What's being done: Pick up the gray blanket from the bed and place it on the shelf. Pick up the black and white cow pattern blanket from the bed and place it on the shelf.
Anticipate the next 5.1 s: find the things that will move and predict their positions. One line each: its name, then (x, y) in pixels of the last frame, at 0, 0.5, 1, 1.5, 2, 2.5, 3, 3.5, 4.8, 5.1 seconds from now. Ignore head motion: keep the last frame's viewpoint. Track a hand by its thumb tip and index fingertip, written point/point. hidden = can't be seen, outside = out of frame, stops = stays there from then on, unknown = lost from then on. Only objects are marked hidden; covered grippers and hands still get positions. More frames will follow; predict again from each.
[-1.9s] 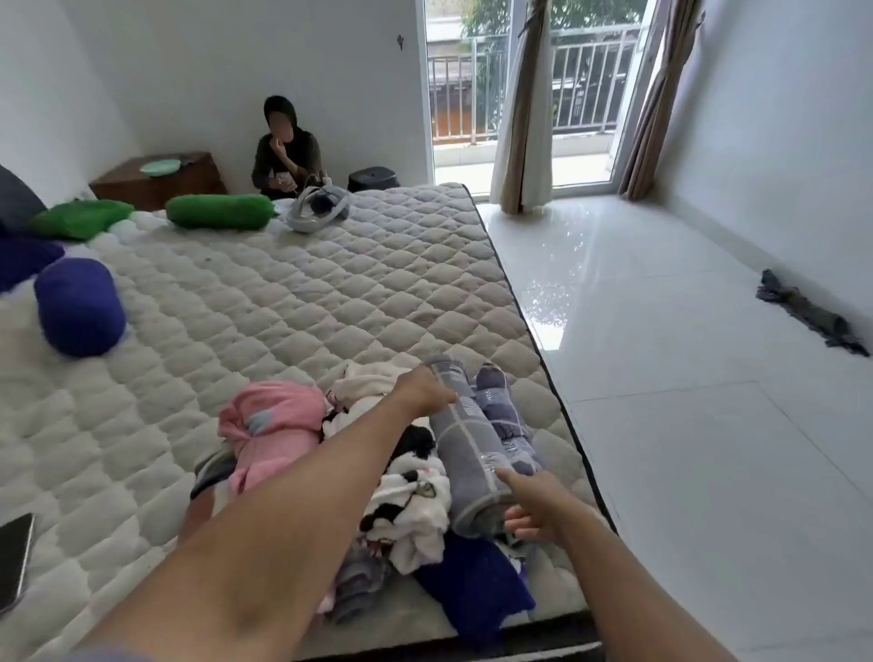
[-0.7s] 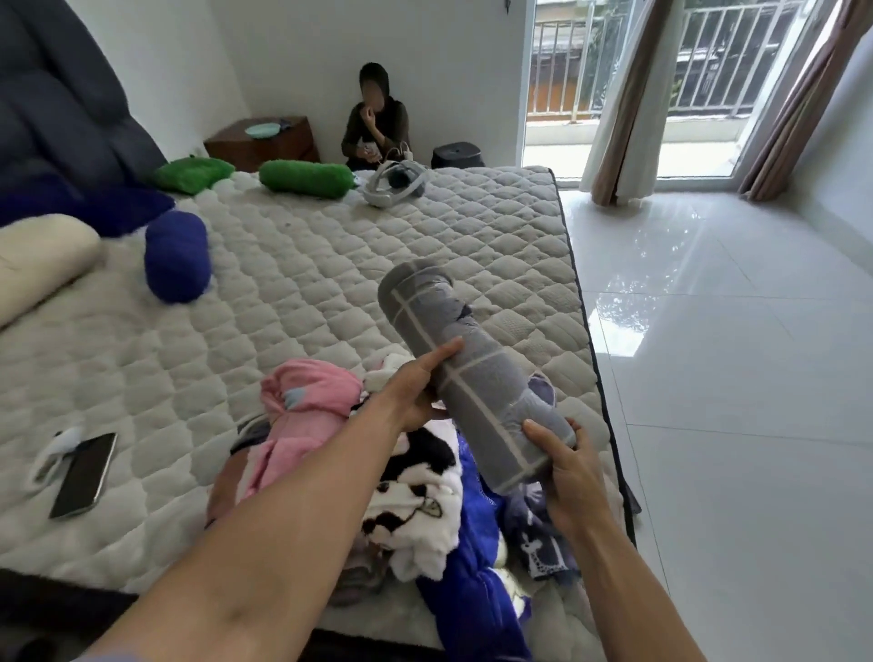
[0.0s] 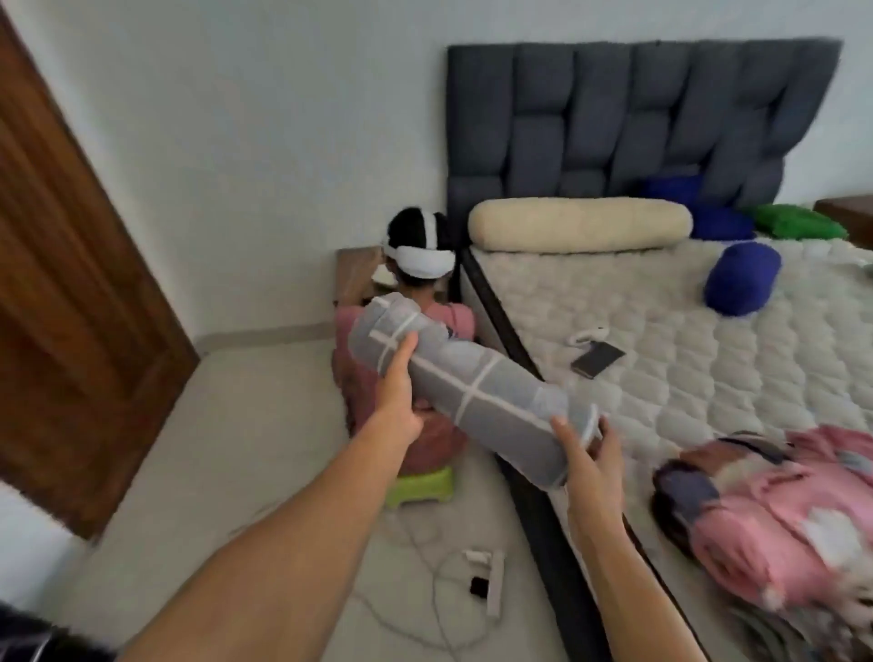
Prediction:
gray checked rolled blanket: (471, 392) (10, 492) outside outside outside outside outside stops
left hand: (422, 330)/(420, 351) outside outside outside outside outside outside (492, 506)/(481, 509) outside outside
right hand: (558, 416)/(588, 406) (165, 440)/(170, 428) outside outside outside outside (63, 430)/(81, 435) (596, 584)/(588, 576) outside outside

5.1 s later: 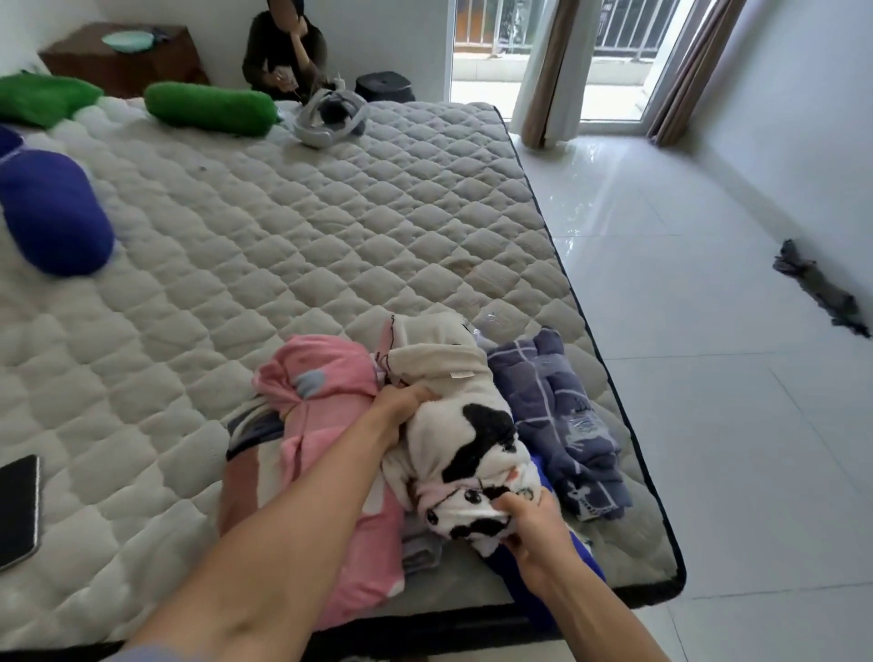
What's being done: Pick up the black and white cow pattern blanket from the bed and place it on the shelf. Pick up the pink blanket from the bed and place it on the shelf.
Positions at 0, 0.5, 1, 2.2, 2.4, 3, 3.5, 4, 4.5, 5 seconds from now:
black and white cow pattern blanket: (457, 427) (486, 434) hidden hidden hidden hidden hidden hidden hidden hidden
left hand: (446, 398)/(435, 392) (475, 471)/(447, 424) outside unknown
right hand: (493, 509)/(504, 485) (556, 513)/(568, 462) outside unknown

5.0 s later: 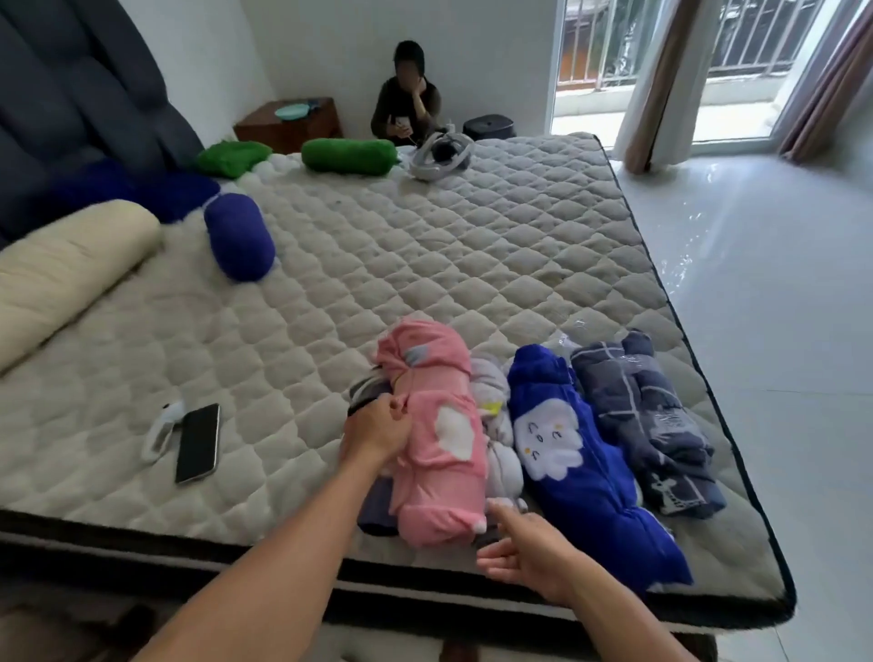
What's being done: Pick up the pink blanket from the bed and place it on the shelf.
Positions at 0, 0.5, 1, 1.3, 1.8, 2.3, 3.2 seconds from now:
pink rolled blanket: (435, 433) (441, 418) (439, 410) (421, 418) outside hidden hidden
left hand: (410, 413)/(405, 423) (449, 366)/(426, 379) (438, 366)/(432, 375) (398, 380)/(390, 386) outside unknown
right hand: (483, 504)/(481, 528) (472, 452)/(481, 478) (479, 439)/(483, 459) (489, 438)/(497, 441) outside/(439, 621) unknown

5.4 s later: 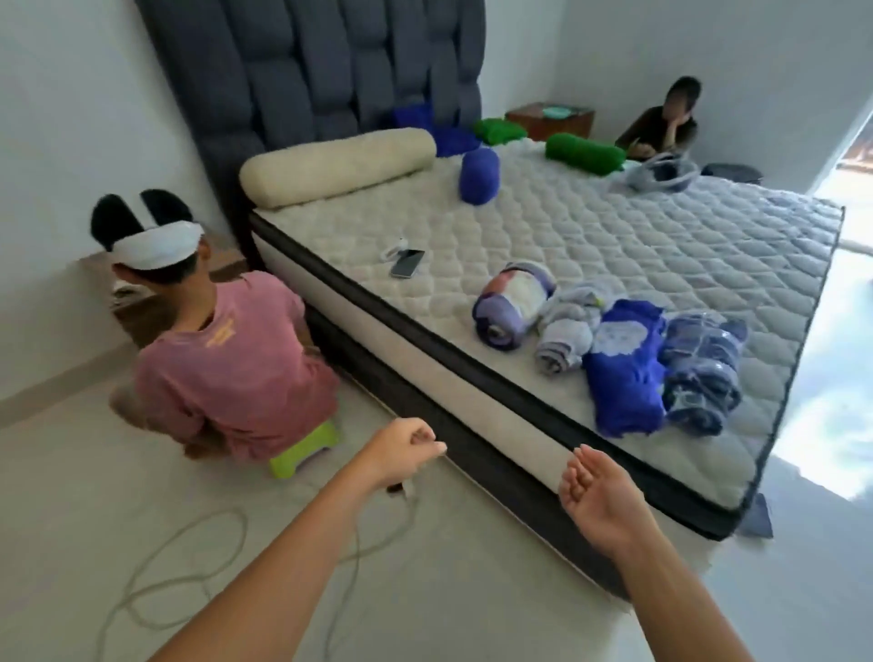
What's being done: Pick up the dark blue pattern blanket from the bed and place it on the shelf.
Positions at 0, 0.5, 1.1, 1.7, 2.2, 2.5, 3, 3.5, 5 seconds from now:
dark blue patterned blanket: (703, 371) (703, 371) (703, 371) (726, 376) (728, 340) (668, 290) (448, 318) (131, 626) hidden
left hand: (448, 453)/(435, 453) (597, 357)/(588, 358) (695, 338)/(682, 333) (726, 336)/(713, 327) (707, 298)/(705, 294) (645, 255)/(640, 251) (394, 308)/(387, 304) outside unknown
right hand: (572, 452)/(570, 454) (682, 396)/(677, 394) (722, 392)/(706, 406) (774, 399)/(762, 416) (765, 365)/(763, 369) (711, 313)/(710, 315) (509, 306)/(498, 313) (247, 529)/(239, 539) unknown

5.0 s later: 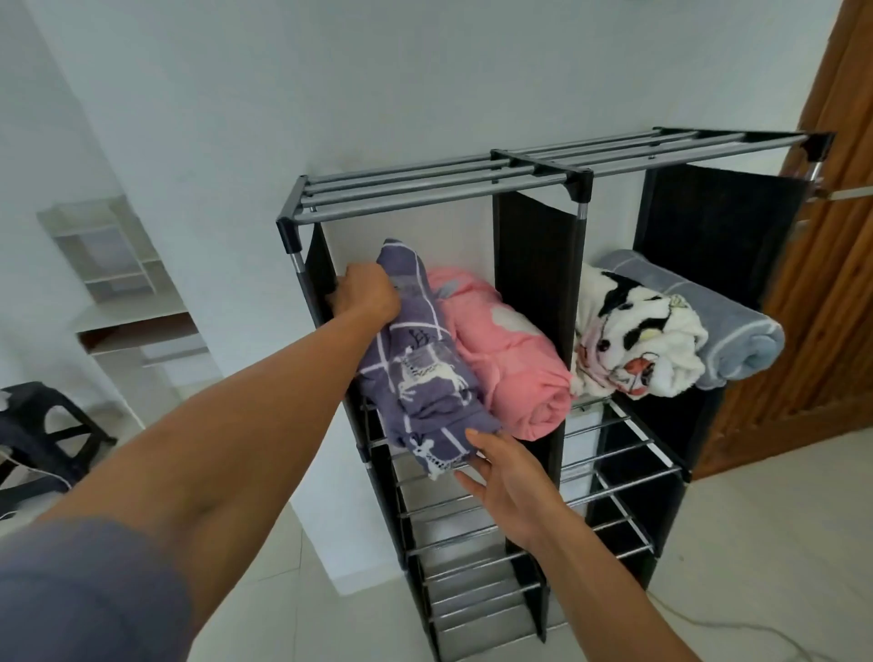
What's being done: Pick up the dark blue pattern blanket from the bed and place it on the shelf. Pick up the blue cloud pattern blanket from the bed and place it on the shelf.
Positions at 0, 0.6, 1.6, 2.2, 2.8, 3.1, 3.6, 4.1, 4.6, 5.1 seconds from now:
dark blue patterned blanket: (419, 366) (412, 376) hidden hidden hidden hidden hidden hidden hidden (422, 399)
left hand: (377, 290)/(373, 289) (428, 340)/(388, 309) unknown
right hand: (461, 435)/(456, 415) (447, 451)/(448, 432) unknown

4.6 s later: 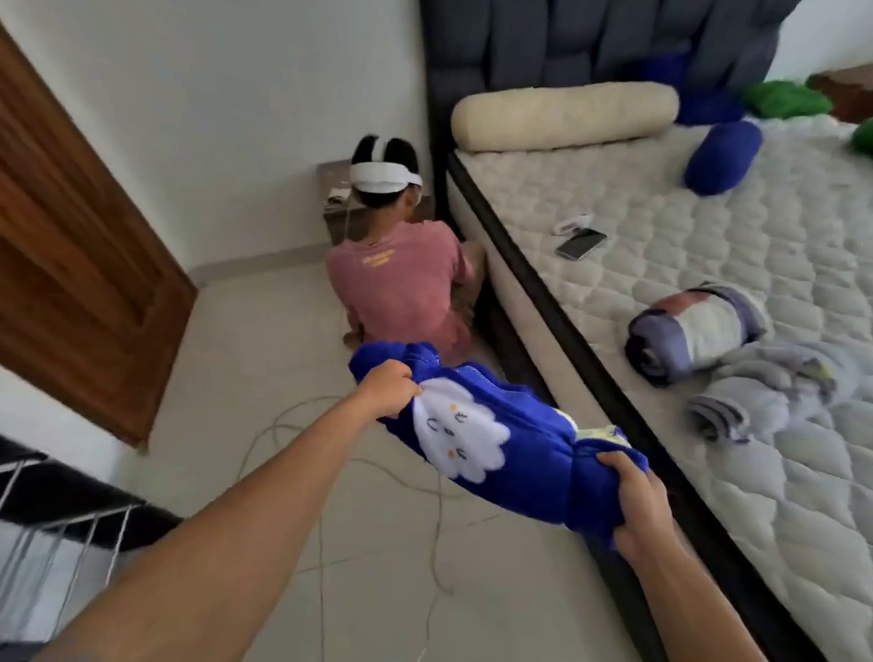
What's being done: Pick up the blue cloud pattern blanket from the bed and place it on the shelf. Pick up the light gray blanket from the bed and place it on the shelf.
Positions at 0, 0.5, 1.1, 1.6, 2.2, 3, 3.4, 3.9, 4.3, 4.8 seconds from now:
blue cloud pattern blanket: (498, 440) (203, 477) (62, 470) outside outside outside hidden hidden hidden hidden
light gray rolled blanket: (771, 389) (771, 389) (771, 389) (771, 389) (771, 389) (771, 389) (771, 389) (771, 389) (783, 391) (843, 385)
left hand: (415, 391)/(400, 387) (71, 484)/(69, 501) outside outside outside (284, 281)/(289, 281) (569, 355)/(566, 359) (767, 366)/(748, 354) (813, 382)/(806, 355) (839, 349)/(832, 353)
right hand: (596, 457)/(604, 453) (273, 430)/(273, 422) (134, 421)/(141, 421) (34, 446)/(56, 432) (35, 439)/(60, 429) (385, 285)/(378, 282) (667, 449)/(662, 443) (750, 425)/(729, 442) (766, 408)/(741, 421) (867, 425)/outside

